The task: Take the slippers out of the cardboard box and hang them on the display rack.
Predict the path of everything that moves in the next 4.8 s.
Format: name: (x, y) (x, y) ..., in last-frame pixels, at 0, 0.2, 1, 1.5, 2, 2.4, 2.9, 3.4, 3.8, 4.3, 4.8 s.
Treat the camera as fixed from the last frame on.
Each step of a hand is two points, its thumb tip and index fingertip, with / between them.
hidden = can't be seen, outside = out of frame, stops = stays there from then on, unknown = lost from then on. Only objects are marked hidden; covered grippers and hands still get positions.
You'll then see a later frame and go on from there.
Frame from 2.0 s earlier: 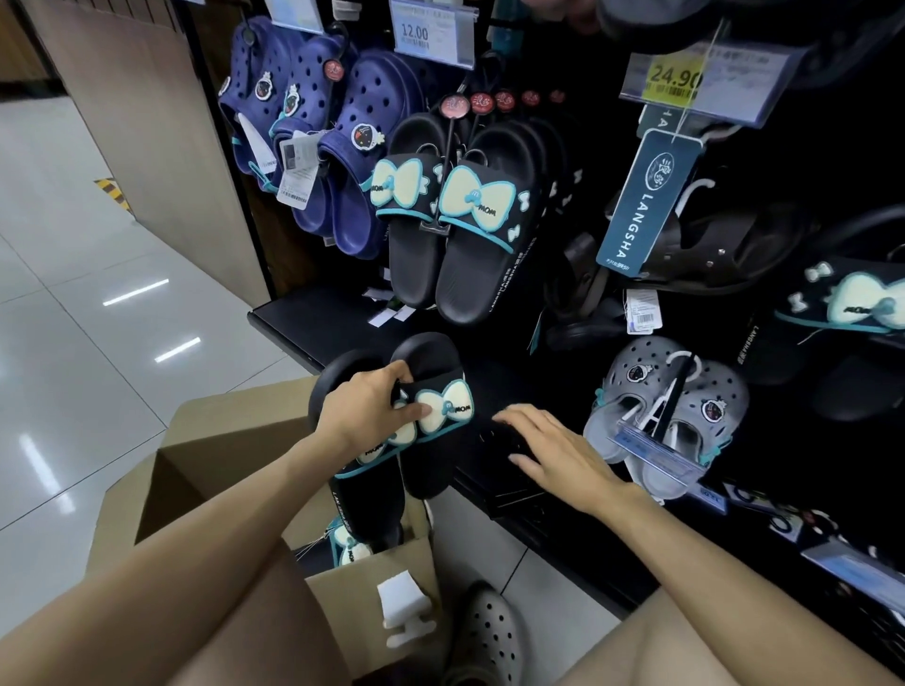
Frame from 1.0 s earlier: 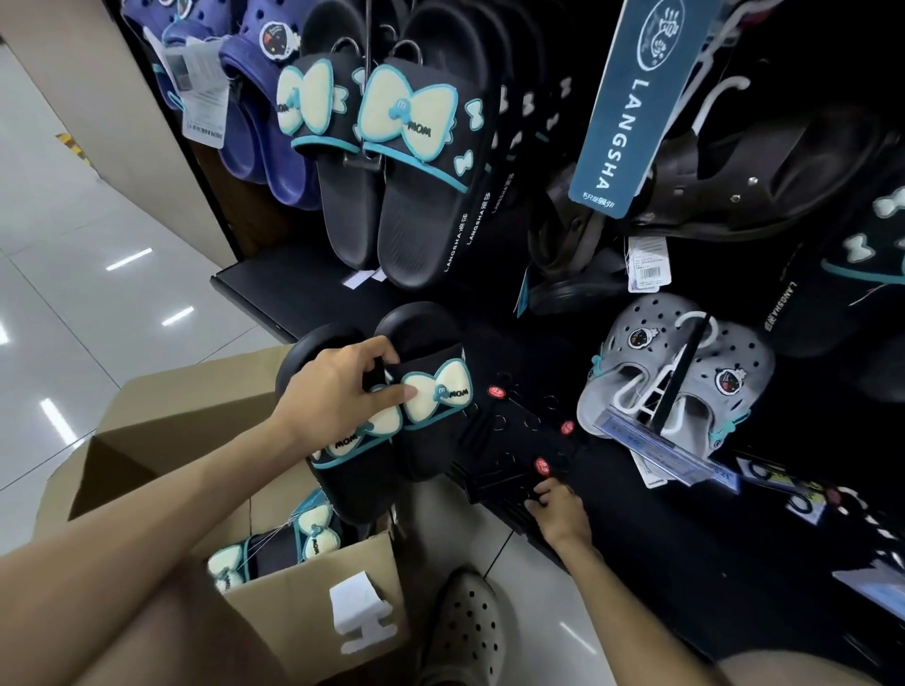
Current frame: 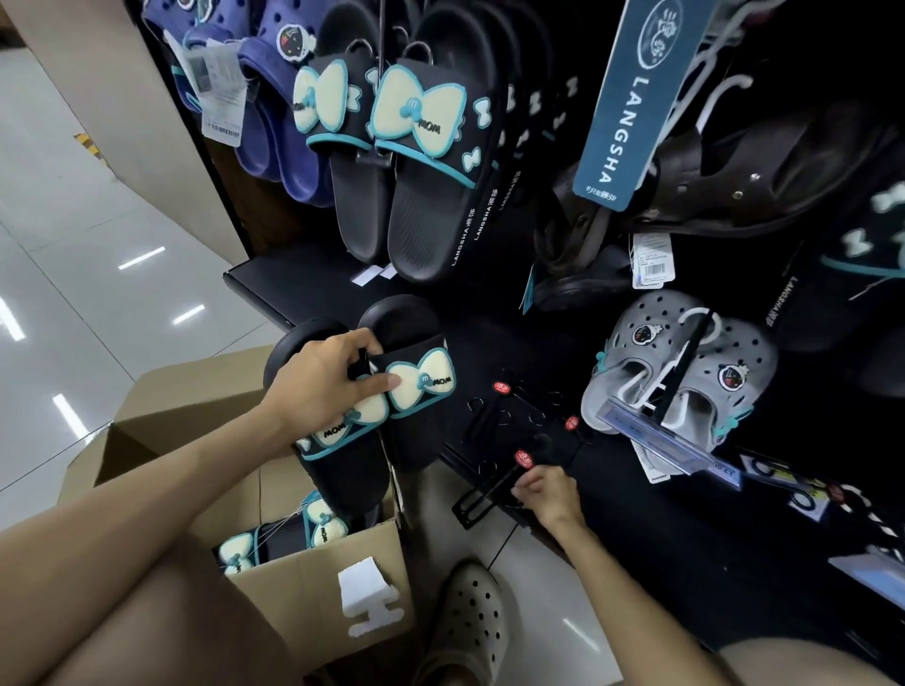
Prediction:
black slipper pair with bows: (365, 403) (352, 406) (316, 404) (321, 411) (338, 410) (345, 413) (332, 423) (339, 425) (342, 432) (360, 426) (353, 432)
black hanger with red tag: (495, 489) (489, 466) (425, 404) (396, 420) (396, 410) (407, 407) (375, 404) (367, 415) (365, 417) (368, 408) (361, 405)
left hand: (399, 375)/(377, 356) (385, 369)/(362, 354) (339, 349)/(317, 345) (336, 332)/(321, 343) (342, 329)/(334, 339) (371, 376)/(364, 343) (376, 356)/(353, 360) (367, 361)/(341, 371) (368, 360)/(343, 376) (369, 368)/(321, 379) (368, 360)/(320, 373)
right hand: (513, 493)/(515, 490) (508, 474)/(510, 467) (454, 402)/(441, 403) (415, 407)/(408, 412) (413, 396)/(404, 401) (427, 387)/(415, 395) (388, 387)/(378, 387) (426, 411)/(390, 332) (400, 423)/(378, 333) (414, 391)/(430, 310) (395, 409)/(403, 324)

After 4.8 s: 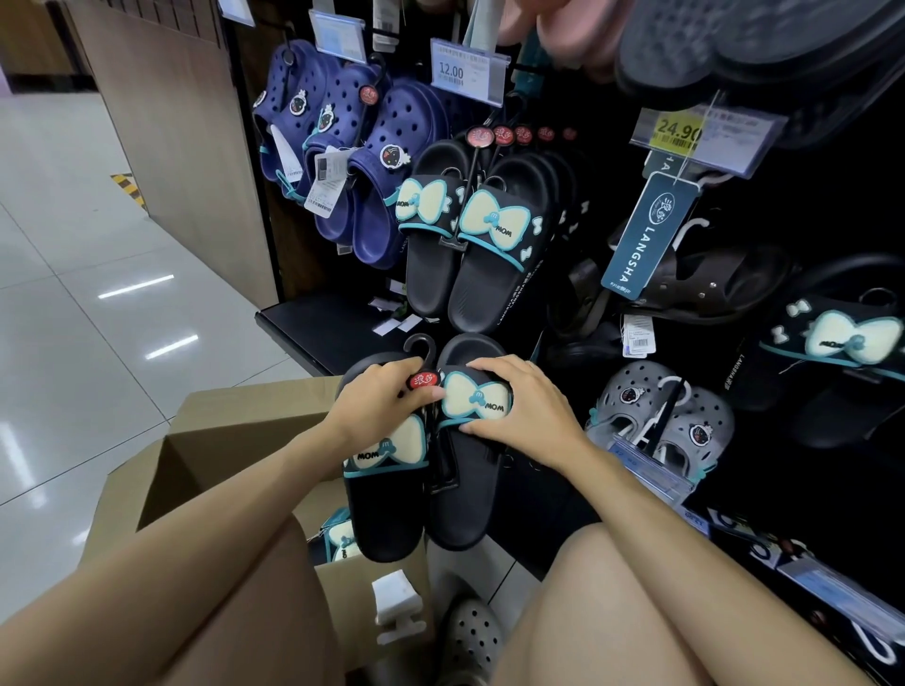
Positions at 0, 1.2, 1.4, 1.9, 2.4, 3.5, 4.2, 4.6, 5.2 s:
black slipper pair with bows: (427, 441) (426, 454) (426, 452) (462, 449) (486, 453) (664, 419) (799, 435) (800, 439) (831, 397)
black hanger with red tag: (434, 421) (442, 419) (442, 420) (481, 415) (507, 423) (759, 362) outside (892, 359) outside
left hand: (443, 387)/(408, 393) (457, 402)/(418, 405) (460, 406)/(430, 405) (475, 402)/(459, 380) (491, 406)/(491, 388) (736, 316)/(731, 317) outside outside/(904, 323) outside
right hand: (461, 426)/(469, 363) (454, 369)/(455, 362) (448, 373)/(450, 373) (483, 366)/(486, 369) (508, 364)/(513, 371) (767, 309)/(768, 319) outside outside outside

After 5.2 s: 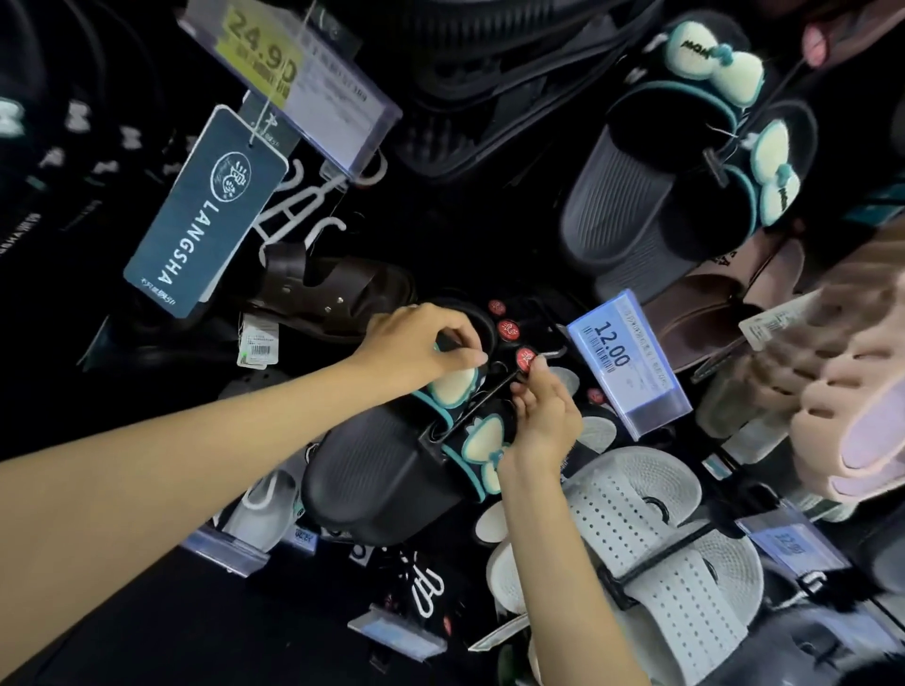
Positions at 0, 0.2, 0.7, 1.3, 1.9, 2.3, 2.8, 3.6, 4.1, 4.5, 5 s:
black slipper pair with bows: (417, 438) (428, 422) (420, 417) (427, 412) (443, 421) stops
black hanger with red tag: (492, 392) (497, 376) (483, 372) stops
left hand: (488, 348)/(481, 347) (492, 344)/(487, 340) (471, 341)/(461, 339) (440, 342)/(440, 334) (184, 421)/(187, 428) unknown
right hand: (531, 362)/(523, 363) (537, 346)/(536, 348) (519, 340)/(520, 343) (510, 364)/(525, 359) (328, 395)/(320, 407) outside outside outside outside outside outside

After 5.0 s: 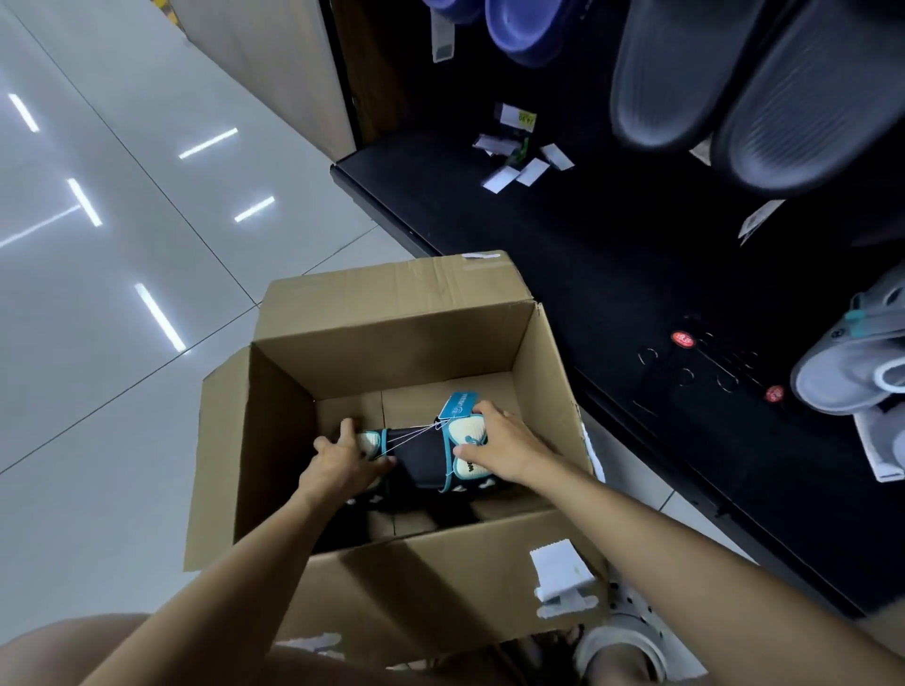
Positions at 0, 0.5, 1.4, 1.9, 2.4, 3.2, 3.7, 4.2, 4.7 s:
black slipper pair with bows: (420, 457) (433, 411) (786, 339) (797, 340) (713, 397) (741, 435) (687, 405) (619, 337) (646, 341)
left hand: (395, 457)/(351, 433) (404, 393)/(350, 350) (732, 297)/(706, 218) (711, 287)/(682, 221) (623, 310)/(597, 237) (761, 394)/(758, 288) (780, 373)/(666, 317) (692, 300)/(621, 262) (709, 302)/(643, 270)
right hand: (454, 448)/(473, 416) (490, 396)/(516, 348) (836, 326)/(903, 281) (884, 342)/outside (838, 404)/(850, 328) (805, 419)/(758, 318) (753, 407)/(745, 298) (743, 400)/(739, 369) (675, 421)/(671, 382)

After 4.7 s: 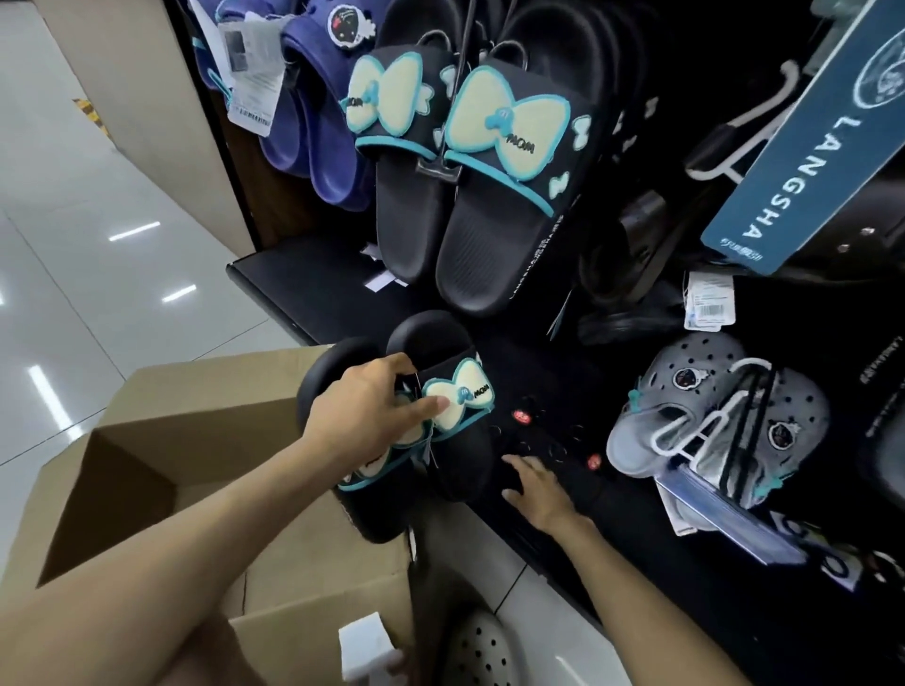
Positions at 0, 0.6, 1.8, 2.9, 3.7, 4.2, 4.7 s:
black slipper pair with bows: (400, 421) (391, 411) (332, 418) (364, 427) (354, 429) (363, 467) (379, 462)
black hanger with red tag: (546, 434) (539, 430) (527, 453) (405, 440) (392, 445) (395, 483) (376, 474)
left hand: (447, 390)/(415, 365) (433, 377)/(403, 357) (385, 378)/(356, 363) (347, 352)/(360, 363) (398, 356)/(369, 365) (397, 387)/(360, 417) (386, 379)/(342, 399)
right hand: (506, 490)/(506, 454) (488, 466)/(515, 437) (524, 466)/(536, 457) (423, 438)/(431, 422) (399, 426)/(427, 406) (442, 451)/(403, 352) (425, 459)/(439, 357)

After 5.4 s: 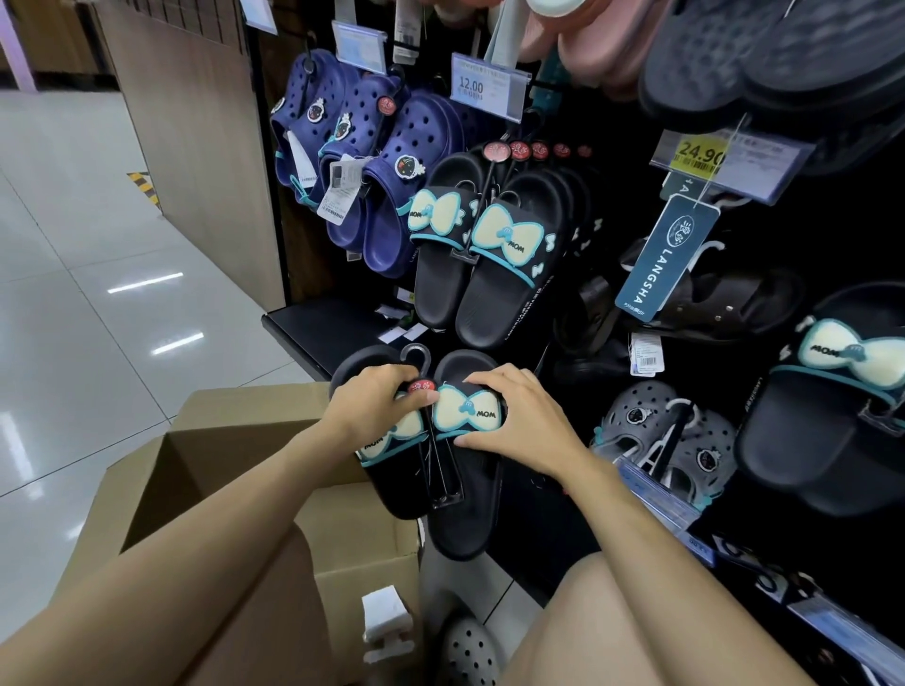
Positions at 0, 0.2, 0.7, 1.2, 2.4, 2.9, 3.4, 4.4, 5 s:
black slipper pair with bows: (427, 438) (424, 432) (414, 433) (419, 457) (476, 451) (479, 455) (487, 474) (779, 483) (863, 489)
black hanger with red tag: (436, 431) (432, 424) (412, 402) (427, 418) (481, 418) (492, 407) (513, 415) (863, 437) outside
left hand: (436, 391)/(406, 402) (434, 379)/(411, 392) (403, 349)/(392, 371) (441, 379)/(424, 389) (463, 417)/(471, 394) (485, 402)/(489, 385) (512, 380)/(520, 386) (824, 381)/(830, 375) (903, 396)/(875, 385)
right hand: (454, 441)/(464, 376) (454, 436)/(463, 369) (456, 457)/(441, 386) (455, 383)/(450, 369) (488, 371)/(500, 381) (505, 373)/(511, 381) (517, 396)/(526, 396) outside outside

